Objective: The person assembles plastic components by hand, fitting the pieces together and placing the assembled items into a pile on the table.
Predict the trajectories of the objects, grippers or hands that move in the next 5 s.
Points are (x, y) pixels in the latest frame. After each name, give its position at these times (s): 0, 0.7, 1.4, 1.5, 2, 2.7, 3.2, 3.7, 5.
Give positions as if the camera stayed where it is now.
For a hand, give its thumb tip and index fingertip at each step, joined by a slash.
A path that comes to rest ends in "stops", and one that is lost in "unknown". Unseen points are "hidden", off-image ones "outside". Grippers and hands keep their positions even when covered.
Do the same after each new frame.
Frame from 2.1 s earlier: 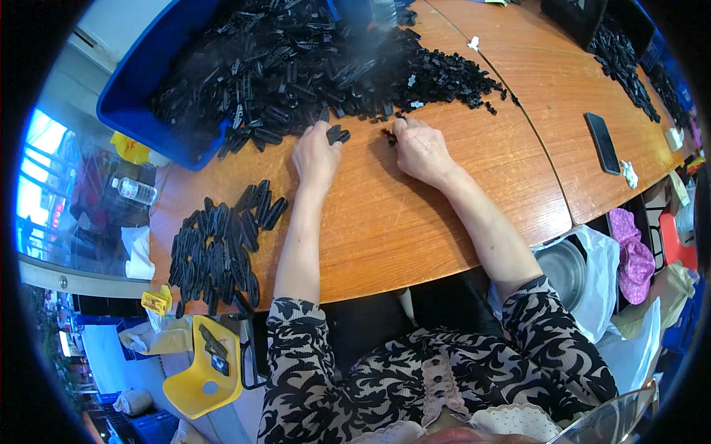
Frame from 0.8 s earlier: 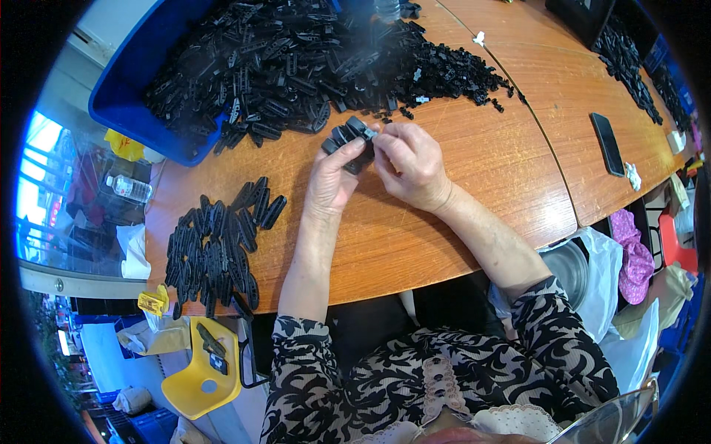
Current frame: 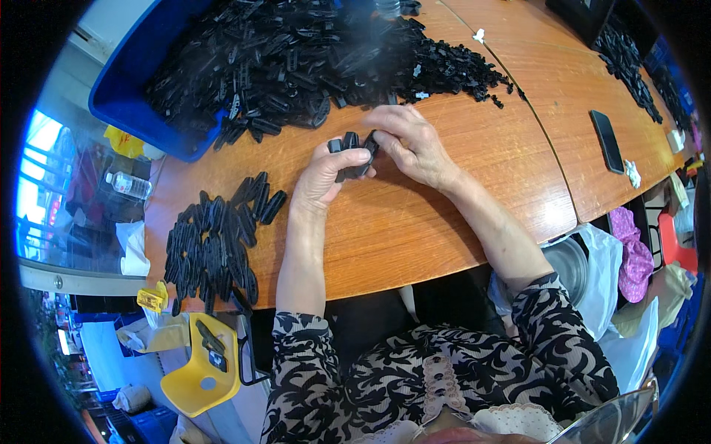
bunch of black plastic shells: (354, 153) (261, 231) hidden hidden hidden hidden hidden hidden hidden
black oblong plastic shell: hidden (321, 113) (329, 137) (338, 137) (352, 137) (358, 134) (324, 141) hidden hidden
small black plastic clip: hidden hidden hidden (386, 144) (373, 125) (367, 138) hidden hidden hidden
left hand: (363, 152)/(368, 145) (257, 218)/(249, 205) (328, 144)/(318, 132) (348, 137)/(336, 128) (348, 135)/(359, 121) (357, 139)/(366, 123) (331, 125)/(329, 124) (326, 101)/(307, 107) (351, 133)/(362, 126)
right hand: (378, 143)/(373, 136) (410, 111)/(416, 111) (402, 136)/(398, 130) (396, 143)/(395, 135) (381, 132)/(388, 125) (374, 154)/(375, 146) (388, 140)/(380, 127) (385, 167)/(388, 162) (388, 129)/(382, 126)

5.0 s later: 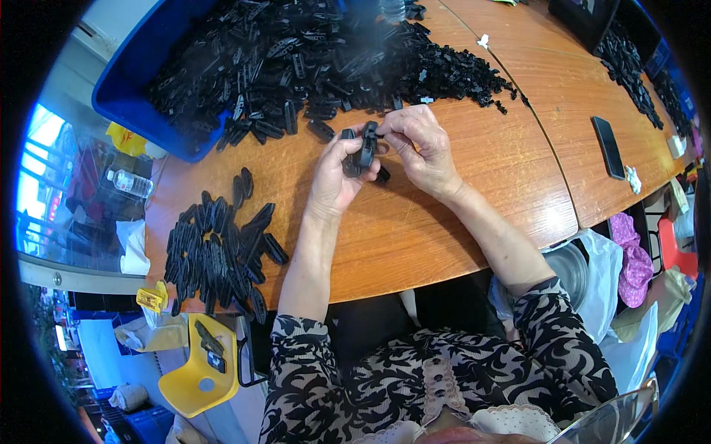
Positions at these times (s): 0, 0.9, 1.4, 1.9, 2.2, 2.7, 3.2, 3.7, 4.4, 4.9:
bunch of black plastic shells: (360, 150) (328, 146) (321, 133) (337, 144) (349, 146) (352, 145) (336, 145) (258, 191) hidden hidden
black oblong plastic shell: (380, 173) (380, 173) (380, 173) (380, 173) (380, 173) (380, 173) (380, 173) (380, 173) (379, 168) (367, 139)
left hand: (354, 136)/(366, 130) (331, 131)/(337, 137) (320, 139)/(323, 115) (347, 138)/(348, 128) (354, 141)/(358, 127) (362, 141)/(367, 127) (352, 137)/(352, 128) (269, 192)/(258, 189) (371, 157)/(345, 163) (359, 141)/(362, 121)
right hand: (392, 133)/(386, 129) (422, 111)/(416, 97) (420, 117)/(415, 111) (414, 143)/(414, 136) (408, 146)/(410, 139) (384, 144)/(385, 138) (366, 170)/(360, 148) (438, 112)/(435, 107) (402, 136)/(410, 130) (383, 141)/(390, 137)

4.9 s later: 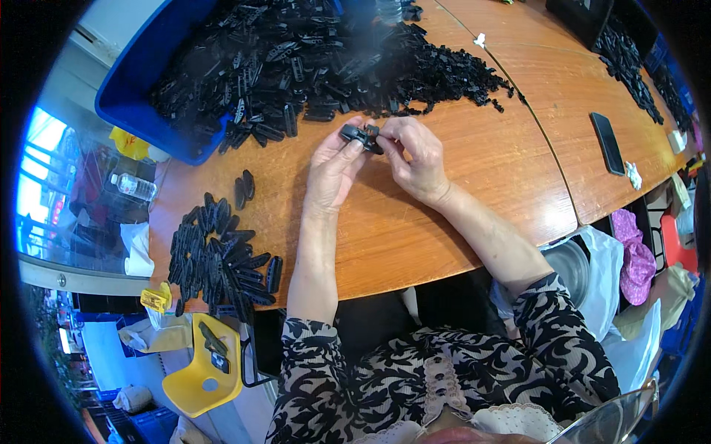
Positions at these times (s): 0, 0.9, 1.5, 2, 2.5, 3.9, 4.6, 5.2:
black oblong plastic shell: (362, 139) (356, 168) (352, 154) hidden hidden hidden hidden hidden
bunch of black plastic shells: hidden hidden hidden hidden (322, 135) (336, 144) (333, 143) (330, 141)
black oblong plastic shell: hidden hidden hidden hidden (354, 130) (354, 130) (392, 145) (367, 139)
left hand: (357, 141)/(360, 121) (355, 142)/(370, 151) (353, 141)/(366, 148) (316, 102)/(301, 116) (334, 135)/(333, 135) (349, 138)/(353, 133) (399, 156)/(389, 136) (356, 140)/(349, 125)
right hand: (381, 140)/(387, 137) (375, 157)/(370, 157) (416, 121)/(401, 111) (411, 125)/(411, 120) (384, 146)/(383, 142) (370, 167)/(362, 150) (410, 125)/(405, 119) (380, 139)/(382, 131)

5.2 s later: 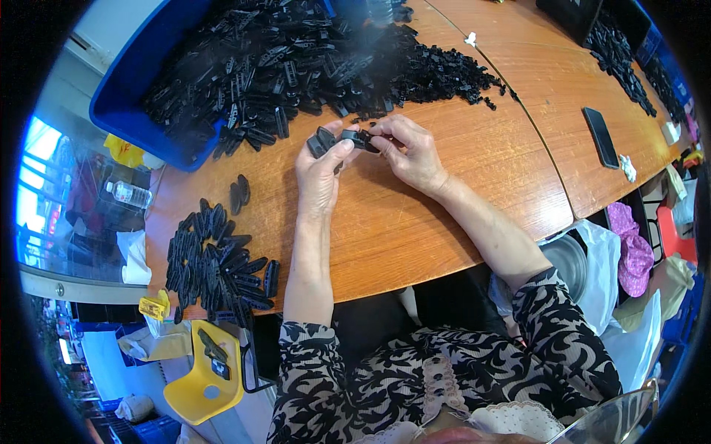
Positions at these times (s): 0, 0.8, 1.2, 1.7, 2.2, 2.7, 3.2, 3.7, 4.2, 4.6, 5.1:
blue plastic bin: (142, 85) (142, 85) (142, 85) (142, 85) (128, 110) (123, 158) stops
bunch of black plastic shells: (323, 144) (326, 152) (303, 159) (242, 248) hidden hidden hidden hidden hidden hidden hidden
black oblong plastic shell: (360, 141) (347, 137) (317, 160) hidden hidden hidden hidden hidden hidden hidden hidden
black oblong plastic shell: hidden hidden hidden hidden hidden hidden (351, 149) (364, 145) (358, 140) (353, 166) (368, 166)
left hand: (349, 143)/(341, 128) (344, 137)/(340, 127) (315, 150)/(310, 145) (251, 245)/(237, 239) (220, 127)/(210, 133) (263, 120)/(251, 121) (290, 118)/(285, 112) (351, 145)/(360, 132) (353, 144)/(361, 129) (346, 151)/(364, 155) (353, 140)/(376, 150)
right hand: (373, 140)/(374, 133) (371, 161)/(362, 148) (373, 156)/(354, 134) (389, 137)/(384, 132) (387, 139)/(387, 135) (388, 143)/(385, 137) (387, 132)/(385, 125) (377, 141)/(379, 132) (374, 149)/(374, 140) (370, 151)/(365, 151) (384, 159)/(369, 154)

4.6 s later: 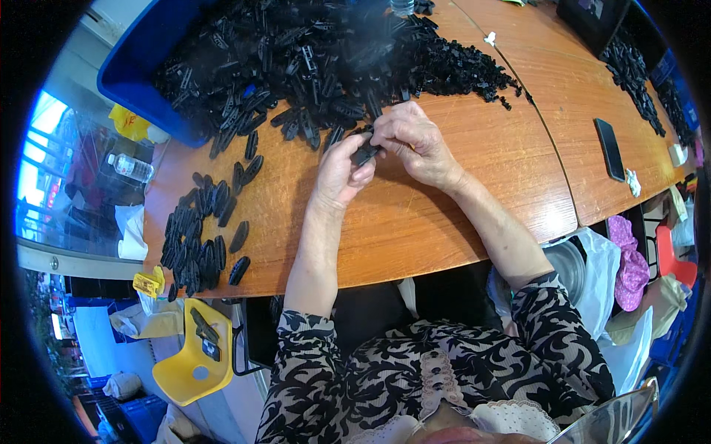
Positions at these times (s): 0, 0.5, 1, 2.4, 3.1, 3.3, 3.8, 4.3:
black oblong plastic shell: (366, 152) (381, 154) (380, 153) hidden hidden hidden hidden hidden
bunch of black plastic shells: hidden hidden hidden hidden hidden hidden (321, 144) (344, 142)
left hand: (360, 136)/(379, 142) (369, 126)/(391, 138) (369, 127)/(390, 136) (243, 137)/(239, 138) (244, 152)/(233, 145) (266, 137)/(265, 138) (312, 133)/(316, 121) (350, 135)/(350, 116)
right hand: (386, 139)/(382, 138) (398, 148)/(385, 141) (394, 148)/(382, 141) (439, 109)/(441, 105) (412, 126)/(411, 118) (413, 128)/(412, 120) (384, 133)/(384, 126) (380, 148)/(378, 136)

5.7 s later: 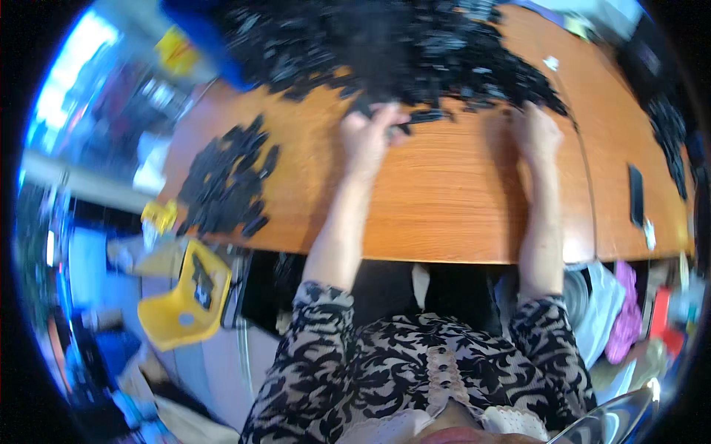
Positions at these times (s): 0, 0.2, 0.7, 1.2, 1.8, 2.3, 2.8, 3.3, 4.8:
bunch of black plastic shells: (378, 114) (371, 103) (245, 144) hidden hidden hidden hidden hidden hidden
bunch of black plastic shells: hidden hidden hidden hidden (348, 92) (414, 112) (411, 125) (412, 129) hidden
left hand: (394, 104)/(392, 109) (384, 100)/(367, 91) (262, 150)/(258, 150) (234, 181)/(230, 175) (363, 93)/(358, 90) (420, 108)/(425, 95) (418, 113)/(425, 115) (422, 117)/(428, 118) (389, 99)/(389, 95)
right hand: (519, 112)/(523, 116) (506, 118)/(508, 114) (498, 123)/(498, 117) (489, 120)/(494, 113) (452, 121)/(454, 115) (451, 122)/(458, 115) (441, 133)/(436, 130) (451, 135)/(436, 130) (445, 124)/(447, 120)

